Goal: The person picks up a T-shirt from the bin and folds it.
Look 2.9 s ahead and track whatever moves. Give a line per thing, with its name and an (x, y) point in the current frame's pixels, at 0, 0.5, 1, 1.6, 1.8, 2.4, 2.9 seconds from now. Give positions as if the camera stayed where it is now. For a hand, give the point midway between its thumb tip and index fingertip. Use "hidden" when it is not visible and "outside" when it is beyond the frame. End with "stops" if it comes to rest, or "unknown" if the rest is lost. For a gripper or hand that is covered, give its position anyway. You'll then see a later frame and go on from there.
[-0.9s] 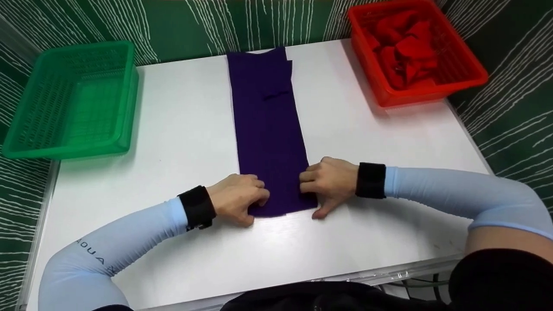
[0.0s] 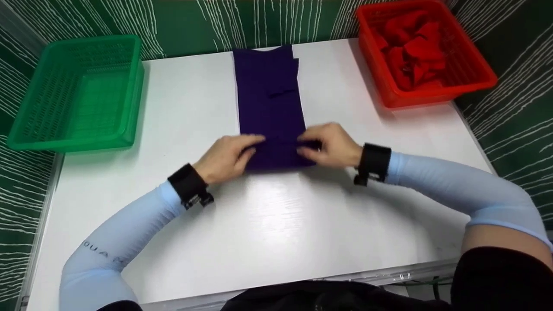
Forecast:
purple T-shirt: (271, 111) (270, 99) (269, 97) (267, 95) (269, 97) (268, 93) (270, 103)
left hand: (271, 143) (262, 94) (270, 98) (272, 126) (266, 130) (262, 133) (256, 142)
right hand: (309, 146) (297, 95) (292, 95) (293, 114) (306, 116) (304, 124) (310, 133)

